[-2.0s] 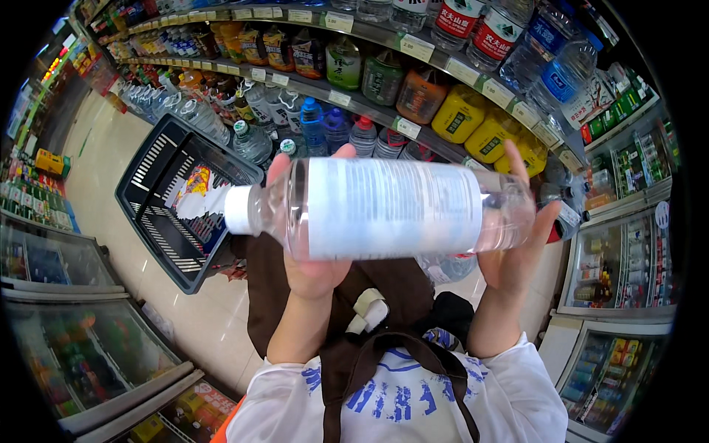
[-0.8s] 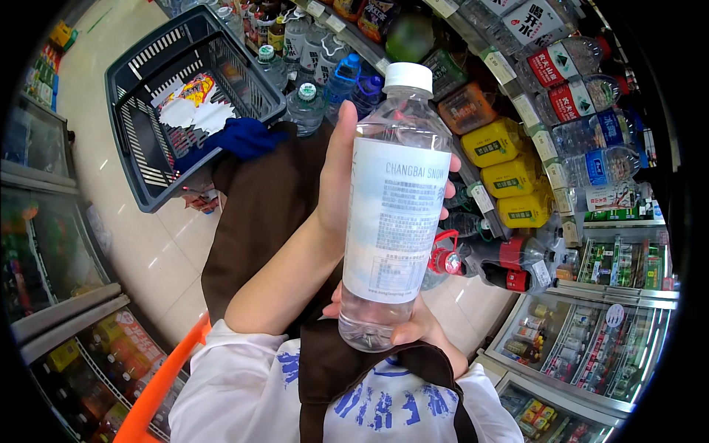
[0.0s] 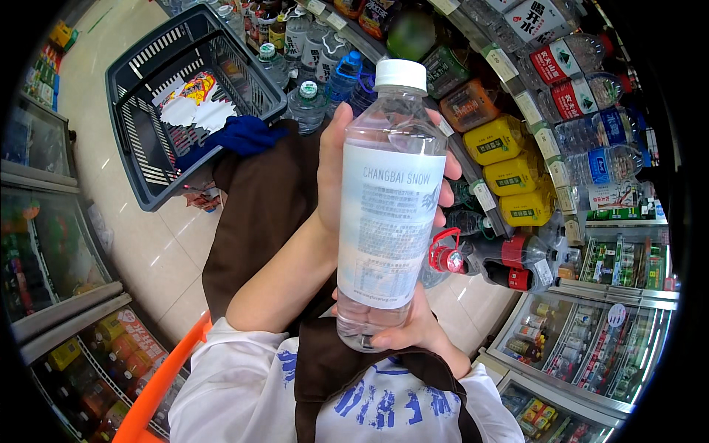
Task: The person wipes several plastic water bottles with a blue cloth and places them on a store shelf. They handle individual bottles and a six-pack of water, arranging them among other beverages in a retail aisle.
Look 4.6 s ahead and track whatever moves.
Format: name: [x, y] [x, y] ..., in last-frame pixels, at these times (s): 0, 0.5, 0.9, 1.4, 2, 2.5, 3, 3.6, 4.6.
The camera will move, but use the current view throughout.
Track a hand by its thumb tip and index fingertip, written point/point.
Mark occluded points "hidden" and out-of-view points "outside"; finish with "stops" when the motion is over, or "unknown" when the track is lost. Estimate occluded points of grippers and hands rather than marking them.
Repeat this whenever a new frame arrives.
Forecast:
white-capped water bottle with white label: [389, 208] [386, 207] [387, 209] [393, 216] [387, 219] [384, 216] [395, 200] [443, 160] [447, 187]
left hand: [330, 100]/[437, 116] [326, 101]/[439, 120] [329, 102]/[438, 123] [340, 109]/[448, 137] [329, 111]/[445, 143] [327, 110]/[439, 134] [341, 100]/[436, 117] [331, 130]/[422, 116] [374, 172]/[429, 138]
right hand: [375, 342]/[353, 265] [364, 343]/[351, 267] [364, 341]/[351, 266] [414, 325]/[329, 275] [396, 333]/[335, 277] [391, 332]/[335, 283] [383, 318]/[365, 250] [392, 259]/[478, 202] [373, 268]/[448, 214]

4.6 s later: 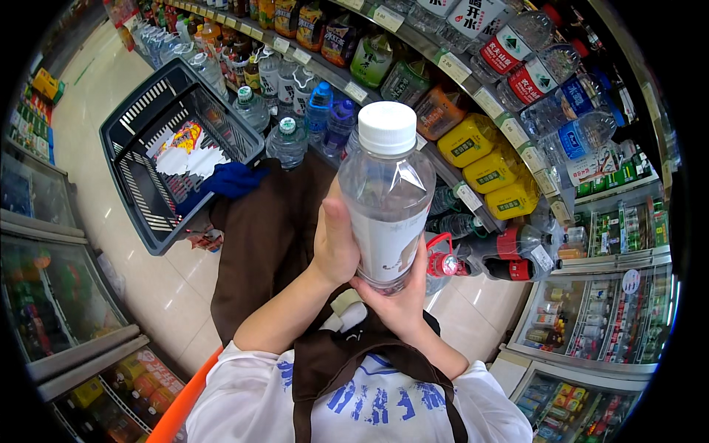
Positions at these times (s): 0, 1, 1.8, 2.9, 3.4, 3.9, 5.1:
white-capped water bottle with white label: [387, 202] [365, 209] [510, 239] [635, 239] [618, 192] [609, 172] [609, 172]
blue cloth: [229, 182] [229, 182] [229, 182] [229, 182] [229, 182] [229, 182] [186, 158]
left hand: [318, 203]/[376, 160] [295, 165]/[394, 165] [458, 219]/[456, 201] [597, 230]/[612, 200] [578, 210]/[583, 175] [515, 259]/[539, 229] [190, 168]/[184, 157]
right hand: [354, 281]/[417, 223] [360, 312]/[388, 228] [411, 290]/[443, 236] [587, 213]/[597, 221] [570, 194]/[586, 183] [584, 224]/[594, 230] [323, 214]/[317, 208]

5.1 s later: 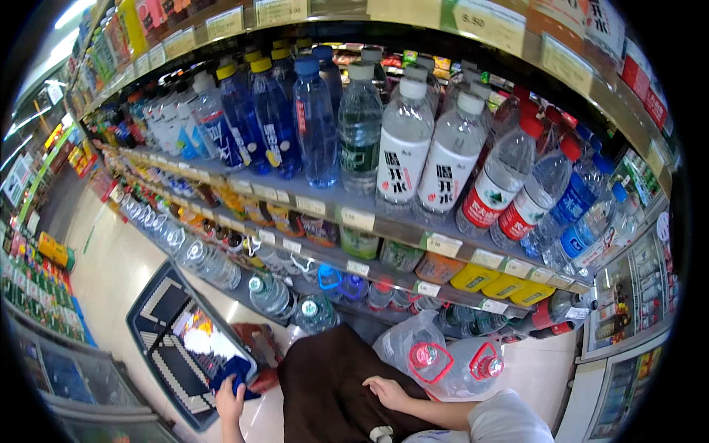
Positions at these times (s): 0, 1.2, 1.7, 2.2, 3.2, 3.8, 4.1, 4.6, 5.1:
left hand: [244, 387]/[233, 376] [206, 380]/[207, 356] unknown
right hand: [372, 386]/[365, 383] outside unknown

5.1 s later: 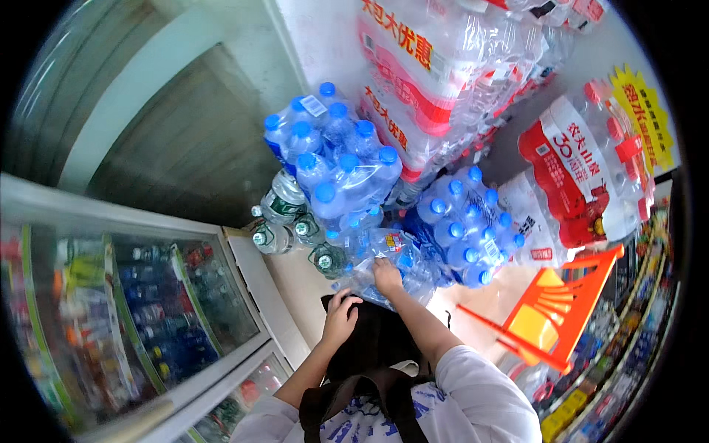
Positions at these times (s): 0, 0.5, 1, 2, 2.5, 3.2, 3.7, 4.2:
water bottle with light blue cap and label: hidden hidden hidden [374, 295] [458, 363] [454, 384] [474, 368] [511, 300]
water bottle with light blue cap and label: hidden hidden hidden hidden hidden hidden [374, 279] [413, 359]
opened clear plastic water pack: [384, 264] [391, 273] [394, 280] [412, 266] [412, 266] [389, 278] [387, 264] [410, 277]
left hand: [355, 309]/[358, 300] [349, 270]/[356, 265] [370, 261]/[370, 240] [361, 274]/[367, 262] [334, 264]/[339, 262] [372, 270]/[374, 253] [337, 258]/[331, 248] [360, 371]/[365, 355]
right hand: [377, 274]/[374, 267] [386, 283]/[388, 277] [380, 298]/[381, 290] [349, 316]/[386, 270] [448, 371]/[470, 347] [441, 391]/[454, 374] [458, 370]/[496, 359] [474, 312]/[515, 289]

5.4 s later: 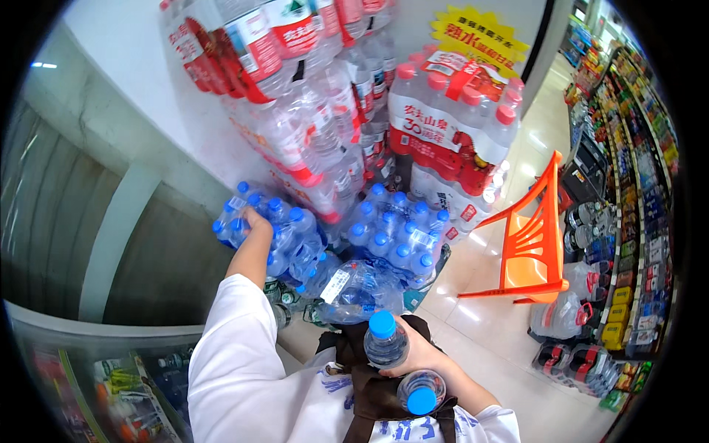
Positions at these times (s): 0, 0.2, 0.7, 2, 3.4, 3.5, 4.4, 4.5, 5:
water bottle with light blue cap and label: [385, 341] [396, 339] [398, 335] [377, 326] [542, 392] [556, 390] [619, 330] [623, 324] [626, 327]
water bottle with light blue cap and label: [421, 392] [427, 391] [430, 388] [402, 382] [527, 435] [540, 430] [617, 356] stops
water bottle with dark blue cap and label: hidden hidden hidden [249, 226] [596, 302] [598, 289] [532, 250] [531, 248] [543, 249]
left hand: [244, 234]/[246, 222] [254, 230]/[250, 213] [236, 230]/[236, 221] [255, 231]/[248, 219] [598, 285]/[600, 267] [600, 273]/[600, 255] [536, 244]/[530, 231] [537, 242]/[528, 228] [602, 294]/[600, 282]
right hand: [382, 375]/[379, 314] [392, 373]/[393, 311] [395, 371]/[394, 310] [369, 365]/[373, 305] [525, 414]/[551, 371] [542, 408]/[565, 369] [615, 335]/[623, 316] [618, 332]/[626, 311] [622, 337]/[630, 314]

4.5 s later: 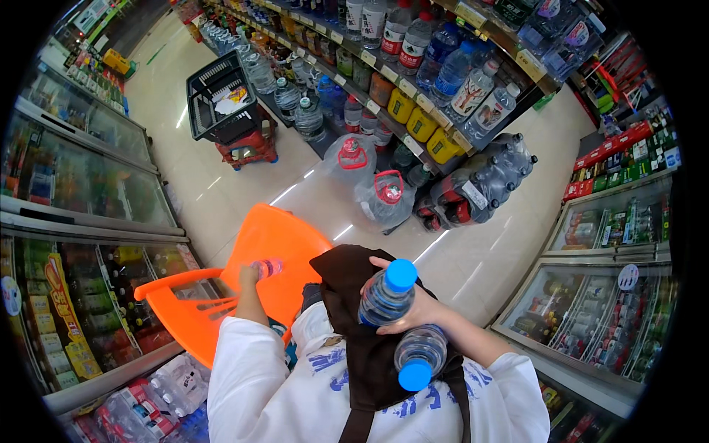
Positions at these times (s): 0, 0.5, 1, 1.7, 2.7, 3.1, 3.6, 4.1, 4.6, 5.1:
water bottle with light blue cap and label: [387, 295] [412, 264] [447, 239] [405, 127] [384, 96] [380, 60] [235, 199] [268, 292] [266, 265] [267, 243]
water bottle with light blue cap and label: [420, 356] [461, 312] [479, 303] [431, 221] [440, 132] [416, 85] [316, 148] [276, 249] [277, 262] [275, 254]
left hand: [257, 263]/[241, 265] [335, 246]/[322, 227] [450, 269]/[449, 210] [382, 86]/[433, 100] [379, 96]/[384, 93] [379, 70]/[378, 53] [260, 204]/[230, 188] [284, 290]/[253, 289] [285, 269]/[245, 262] [287, 248]/[245, 238]
right hand: [380, 334]/[375, 258] [410, 304]/[398, 231] [437, 280]/[455, 210] [393, 220]/[373, 173] [426, 167]/[424, 145] [388, 122]/[419, 88] [322, 179]/[314, 152] [287, 260]/[269, 251] [281, 275]/[264, 271] [302, 237]/[289, 228]

